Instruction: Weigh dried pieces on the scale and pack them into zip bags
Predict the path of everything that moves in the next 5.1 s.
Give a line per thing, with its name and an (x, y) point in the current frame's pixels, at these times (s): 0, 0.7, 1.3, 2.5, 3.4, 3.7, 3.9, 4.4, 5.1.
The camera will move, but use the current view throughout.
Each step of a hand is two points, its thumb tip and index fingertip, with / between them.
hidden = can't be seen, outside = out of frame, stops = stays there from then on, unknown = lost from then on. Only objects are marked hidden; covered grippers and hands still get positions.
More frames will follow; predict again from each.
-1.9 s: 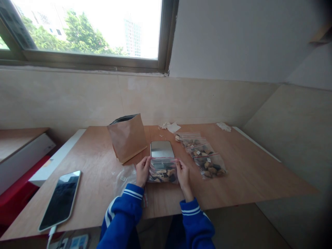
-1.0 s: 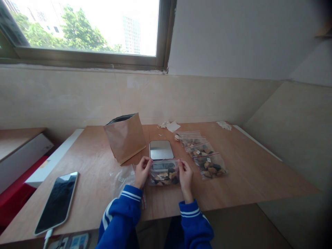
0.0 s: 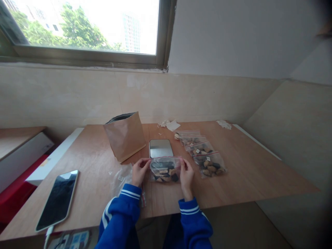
clear zip bag of dried pieces: (165, 170) (164, 171) (163, 171) (163, 171) (162, 172) (162, 172) (162, 172) stops
left hand: (151, 161)/(151, 160) (150, 161)/(150, 161) (152, 162)/(151, 163) (153, 163)/(153, 163) (155, 164)/(155, 166) (156, 165)/(155, 165) (158, 166)/(157, 166) stops
right hand: (182, 160)/(179, 160) (182, 159)/(178, 161) (177, 160)/(174, 160) (174, 161)/(172, 160) (171, 163)/(170, 163) (170, 165)/(169, 164) (168, 166)/(167, 165) (167, 166)/(167, 167) (164, 167)/(163, 167)

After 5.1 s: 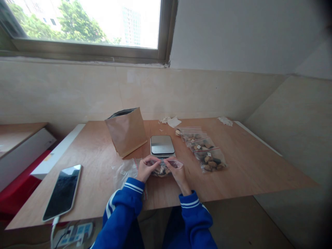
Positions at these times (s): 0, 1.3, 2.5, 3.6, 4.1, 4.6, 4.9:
clear zip bag of dried pieces: (161, 168) (162, 168) (186, 143) stops
brown paper pouch with red label: (127, 132) (127, 132) (127, 132) (138, 146) (143, 151) (140, 149) (139, 146)
left hand: (161, 162)/(160, 162) (147, 152)/(157, 161) (131, 151)/(142, 155) (132, 154)/(131, 155) (145, 170)/(145, 171) (138, 165)/(139, 164) (132, 157)/(132, 154)
right hand: (165, 162)/(164, 162) (179, 156)/(172, 160) (181, 154)/(181, 145) (146, 167)/(140, 163) (135, 160)/(133, 160) (136, 155)/(129, 154) (144, 159)/(133, 156)

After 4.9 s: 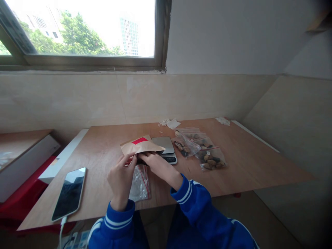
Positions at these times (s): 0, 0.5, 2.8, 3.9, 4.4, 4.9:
handful of dark and tan dried pieces: hidden (154, 147) (162, 144) stops
left hand: (135, 157)/(135, 155) (133, 151)/(133, 148) (122, 151)/(122, 151) (131, 157)/(129, 154) (132, 163)/(130, 160) (131, 161)/(129, 159)
right hand: (146, 159)/(135, 157) (162, 153)/(157, 150) (158, 134)/(155, 135) (140, 159)/(133, 159) unknown

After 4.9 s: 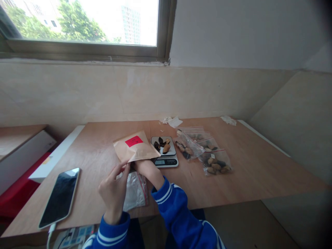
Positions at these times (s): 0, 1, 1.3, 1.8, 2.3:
brown paper pouch with red label: (135, 148) (131, 145) (129, 143) (130, 143) (131, 145)
small bunch of dried pieces: hidden (162, 157) (175, 147) (177, 141) (171, 145)
left hand: (127, 165)/(125, 161) (120, 157)/(119, 155) (117, 156)/(115, 155) (117, 157)/(116, 155) (119, 158)/(117, 156)

